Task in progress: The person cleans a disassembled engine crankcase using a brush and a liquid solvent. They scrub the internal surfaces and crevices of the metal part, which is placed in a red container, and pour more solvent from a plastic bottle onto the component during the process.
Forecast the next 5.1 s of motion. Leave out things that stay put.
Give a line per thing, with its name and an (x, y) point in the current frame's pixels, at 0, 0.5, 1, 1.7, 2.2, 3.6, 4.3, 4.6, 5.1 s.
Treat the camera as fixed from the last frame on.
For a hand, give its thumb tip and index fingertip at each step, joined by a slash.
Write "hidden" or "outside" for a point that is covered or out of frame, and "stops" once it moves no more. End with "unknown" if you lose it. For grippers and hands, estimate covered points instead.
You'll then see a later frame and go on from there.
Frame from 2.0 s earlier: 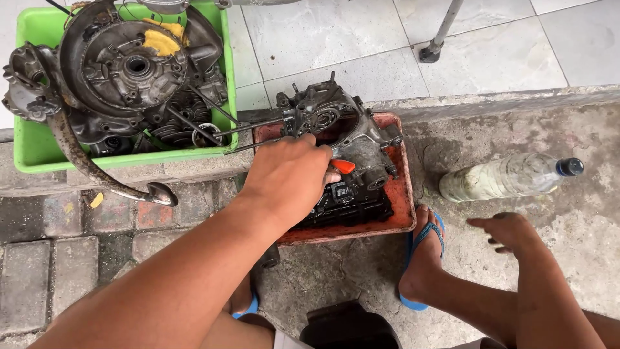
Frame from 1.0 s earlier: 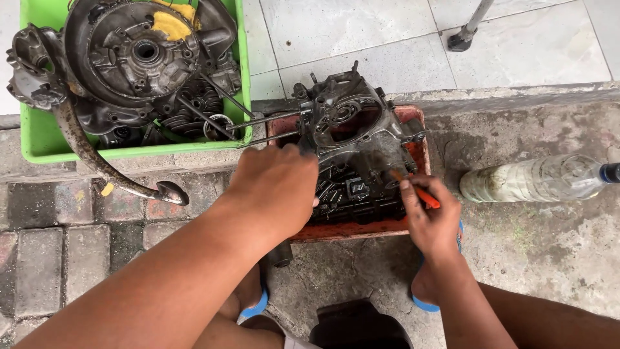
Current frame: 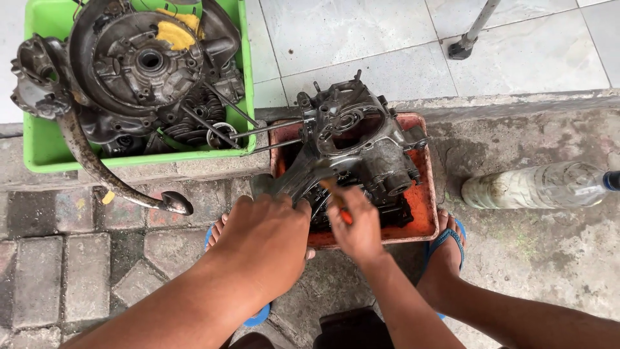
orange-handled brush: (337, 202) (331, 206) (338, 214) (337, 208) (359, 184) (371, 187) (387, 181) (396, 172) (419, 163)
left hand: (286, 229)/(296, 218) (295, 244)/(293, 213) (296, 247)/(294, 211) (276, 235)/(285, 219) (289, 232)/(293, 213) (293, 235)/(296, 215) (292, 230)/(298, 216) (295, 237)/(301, 213) (304, 239)/(303, 215)
right hand: (341, 201)/(333, 194) (331, 208)/(330, 201) (338, 213)/(331, 214) (337, 208)/(330, 207) (351, 209)/(354, 190) (374, 193)/(365, 186) (387, 183)/(381, 177) (394, 174)/(390, 170) (419, 159)/(411, 156)

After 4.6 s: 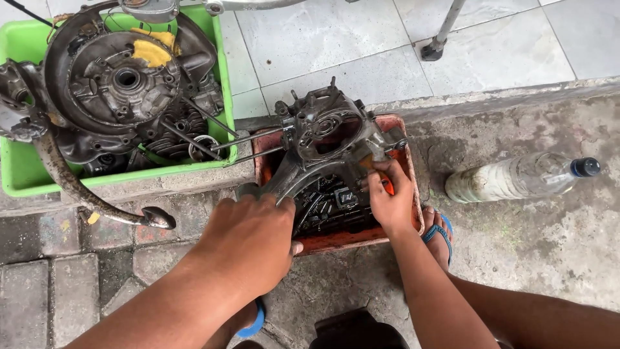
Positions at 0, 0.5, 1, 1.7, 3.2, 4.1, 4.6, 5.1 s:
orange-handled brush: (377, 173) (398, 162) (401, 162) (429, 165) (427, 165) (416, 174) stops
left hand: (278, 242)/(283, 218) (287, 243)/(286, 219) (277, 240)/(289, 214) (290, 248)/(287, 214) (300, 256)/(288, 227) (288, 251)/(285, 226) (282, 250)/(291, 217) (291, 255)/(285, 225)
right hand: (375, 175)/(371, 171) (397, 158)/(390, 156) (400, 162)/(394, 163) (430, 168)/(424, 163) (423, 163)/(417, 163) (415, 172)/(417, 177) (414, 164)/(409, 167) (417, 166)/(418, 166)

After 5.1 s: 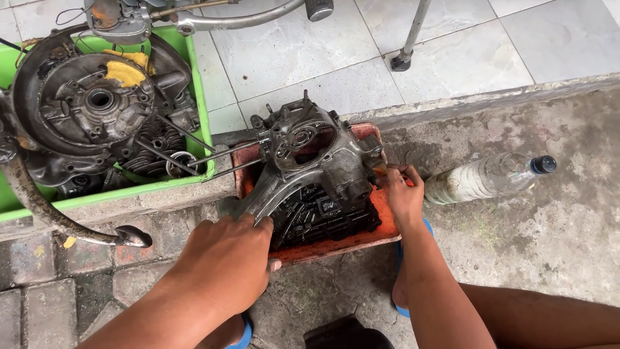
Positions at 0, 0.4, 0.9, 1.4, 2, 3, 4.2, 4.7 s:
orange-handled brush: (392, 175) (402, 175) (409, 183) (402, 189) (403, 200) (376, 221) (369, 213) (366, 219)
right hand: (391, 169)/(392, 169) (404, 170)/(398, 173) (405, 183)/(398, 183) (403, 192)/(396, 189) (405, 202)/(398, 201) (373, 229)/(368, 223) (380, 240)/(362, 204) (362, 226)/(354, 212)

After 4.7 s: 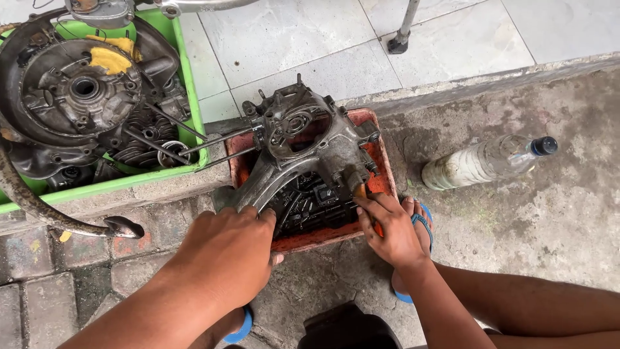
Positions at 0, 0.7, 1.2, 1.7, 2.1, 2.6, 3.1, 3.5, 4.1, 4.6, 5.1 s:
grey metal crankcase half: (303, 145) (305, 145) (308, 145) (309, 148) (312, 145) (304, 146) (306, 148) (309, 161) (299, 161) (298, 176) (300, 130)
orange-handled brush: (366, 206) (399, 191) (403, 200) (399, 174) (340, 175) (279, 191) (378, 192) (364, 214) (382, 213) stops
left hand: (268, 256)/(266, 225) (265, 255)/(266, 229) (269, 262)/(265, 226) (262, 236)/(248, 218) (215, 160)/(220, 133) (223, 162)/(229, 136) (239, 148)/(229, 146) (247, 161)/(244, 160) (250, 164)/(244, 161) (263, 199)/(257, 196) (301, 253)/(303, 220)
right hand: (362, 212)/(354, 199) (401, 189)/(391, 189) (413, 199)/(403, 204) (401, 170)/(395, 176) (328, 169)/(322, 159) (272, 183)/(272, 188) (369, 198)/(365, 191) (364, 220)/(362, 208) (334, 170)/(314, 125) (352, 186)/(326, 141) (357, 109)/(332, 133)

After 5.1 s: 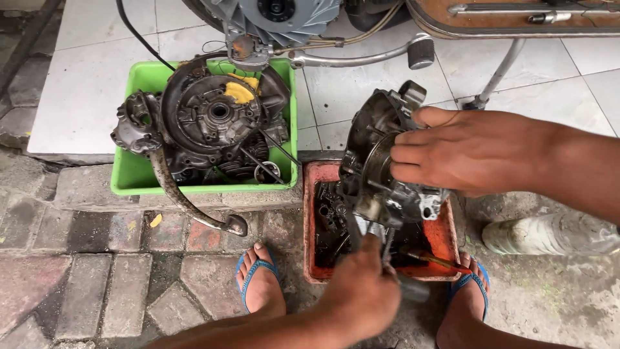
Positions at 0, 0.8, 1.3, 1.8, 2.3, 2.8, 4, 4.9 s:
grey metal crankcase half: (387, 170) (391, 184) (399, 189) (386, 175) (400, 190) (406, 178) (386, 181) (384, 215)
left hand: (387, 275)/(386, 248) (378, 162)/(391, 156) (410, 196)/(411, 175) (415, 183)/(406, 160) (399, 194)/(393, 162) (404, 195)/(403, 153) (372, 192)/(368, 160) (367, 191)/(369, 176)
right hand: (452, 161)/(428, 178) (470, 192)/(448, 188) (510, 216)/(476, 227) (456, 220)/(444, 157) (476, 205)/(455, 171) (477, 199)/(457, 161) (427, 193)/(389, 145) (420, 186)/(389, 156)

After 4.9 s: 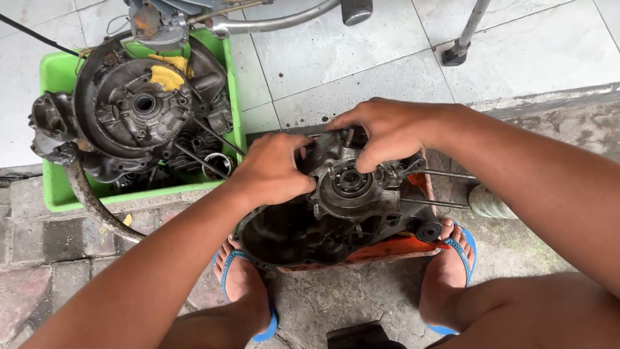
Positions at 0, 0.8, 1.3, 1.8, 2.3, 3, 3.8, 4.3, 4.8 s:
grey metal crankcase half: (334, 204) (322, 211) (324, 209) (328, 176) (318, 164) (324, 165) (339, 170) (319, 175) (314, 163)
left hand: (307, 183)/(312, 161) (302, 222)/(314, 175) (304, 192)/(305, 174) (302, 143)/(296, 134) (289, 134)/(281, 128) (283, 146)/(283, 136) (289, 145)/(293, 141) (265, 152)/(274, 148) (275, 142)/(274, 151)
right hand: (360, 175)/(330, 137) (347, 228)/(342, 170) (365, 200)/(356, 150) (351, 125)/(350, 101) (328, 98)/(332, 82) (395, 211)/(394, 153) (409, 199)/(408, 163) (396, 201)/(386, 167) (397, 188)/(377, 148)

